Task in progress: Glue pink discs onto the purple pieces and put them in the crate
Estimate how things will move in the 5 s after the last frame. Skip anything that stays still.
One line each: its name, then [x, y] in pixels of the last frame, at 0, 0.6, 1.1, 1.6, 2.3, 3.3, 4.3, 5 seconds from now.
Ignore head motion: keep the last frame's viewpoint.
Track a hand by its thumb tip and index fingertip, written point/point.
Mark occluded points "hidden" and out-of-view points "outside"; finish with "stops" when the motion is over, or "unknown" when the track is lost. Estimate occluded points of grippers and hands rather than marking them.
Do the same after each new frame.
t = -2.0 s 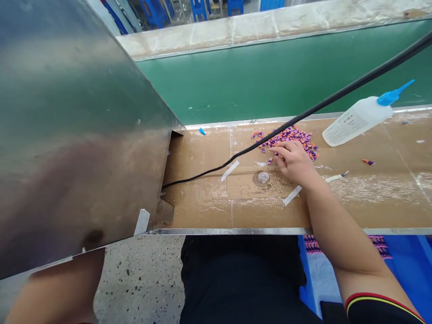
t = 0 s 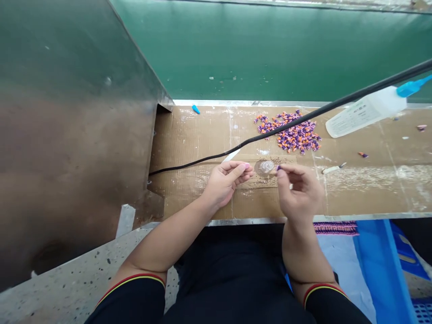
small purple and orange piece: [279, 168] [262, 185] [261, 185] [254, 177] [254, 176] [257, 183] hidden [316, 209]
small pink disc: [247, 167] [250, 174] [250, 175] [250, 173] [252, 175] [255, 182] hidden [310, 206]
left hand: [250, 164]/[247, 167] [251, 178]/[254, 175] [252, 177]/[249, 173] [252, 174]/[248, 173] [254, 179]/[256, 176] [252, 186]/[259, 182] [248, 185]/[254, 185] [249, 179]/[252, 178]
right hand: [279, 169]/[276, 167] [266, 186]/[265, 184] [264, 187]/[263, 185] [255, 179]/[252, 179] [253, 180]/[252, 179] [257, 188]/[256, 189] [280, 195]/[276, 201] [311, 211]/[308, 207]

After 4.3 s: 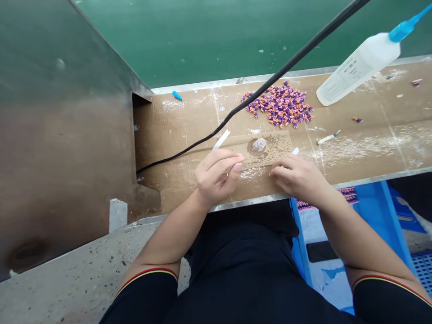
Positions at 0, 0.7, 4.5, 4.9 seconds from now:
small pink disc: hidden hidden [125, 251] [212, 186]
left hand: [238, 162]/[244, 161] [240, 157]/[243, 156] [145, 239]/[146, 249] [215, 186]/[216, 179]
right hand: [275, 171]/[272, 178] [307, 182]/[305, 179] [266, 138]/[265, 138] [264, 142]/[264, 145]

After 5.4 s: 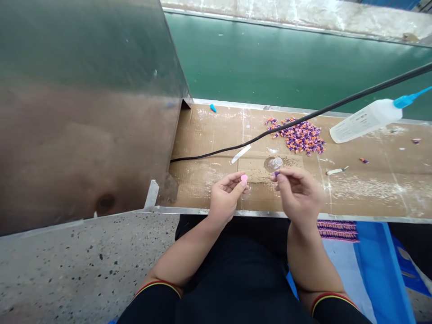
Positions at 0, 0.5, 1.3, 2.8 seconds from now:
small purple and orange piece: [277, 174] [258, 183] [251, 187] [271, 185]
small pink disc: [244, 178] [248, 182] [249, 185] [267, 185]
left hand: [250, 179]/[245, 174] [251, 180]/[247, 179] [251, 187]/[246, 184] [246, 189]/[249, 182]
right hand: [277, 174]/[274, 172] [256, 186]/[255, 183] [252, 190]/[250, 187] [271, 188]/[267, 186]

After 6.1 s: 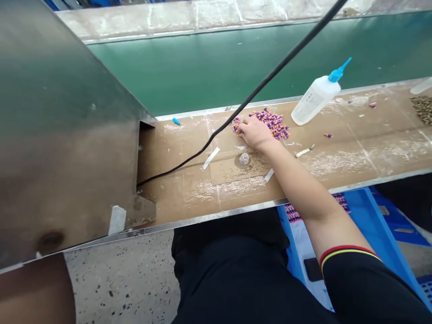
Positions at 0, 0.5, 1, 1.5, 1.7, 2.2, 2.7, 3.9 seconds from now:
small purple and orange piece: hidden [250, 151] [245, 156] [252, 145] [242, 158] [220, 191] [224, 193] [213, 194]
small pink disc: hidden hidden hidden [181, 224] [196, 204] [208, 193] [222, 194] [211, 193]
right hand: [240, 132]/[237, 134] [246, 150]/[250, 151] [245, 155]/[246, 158] [250, 146]/[251, 149] [247, 153]/[247, 155] [221, 191]/[221, 190] [223, 188]/[222, 190] [217, 196]/[210, 193]

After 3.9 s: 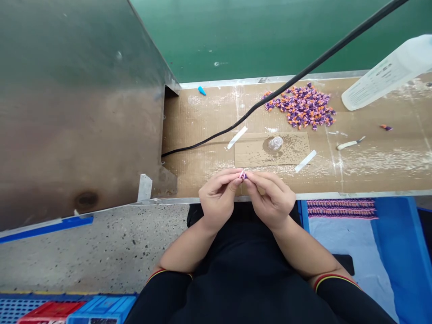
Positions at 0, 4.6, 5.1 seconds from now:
right hand: [247, 179]/[243, 175] [393, 180]/[372, 184] [286, 119]/[285, 118]

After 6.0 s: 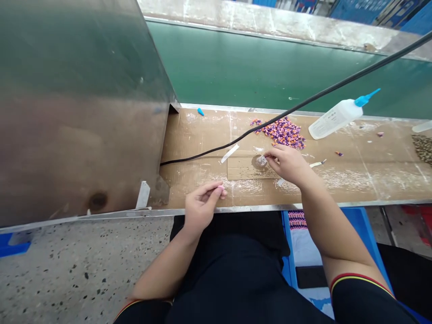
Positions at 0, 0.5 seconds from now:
small pink disc: [221, 188] [234, 178]
left hand: [224, 187]/[223, 184] [236, 176]/[234, 178]

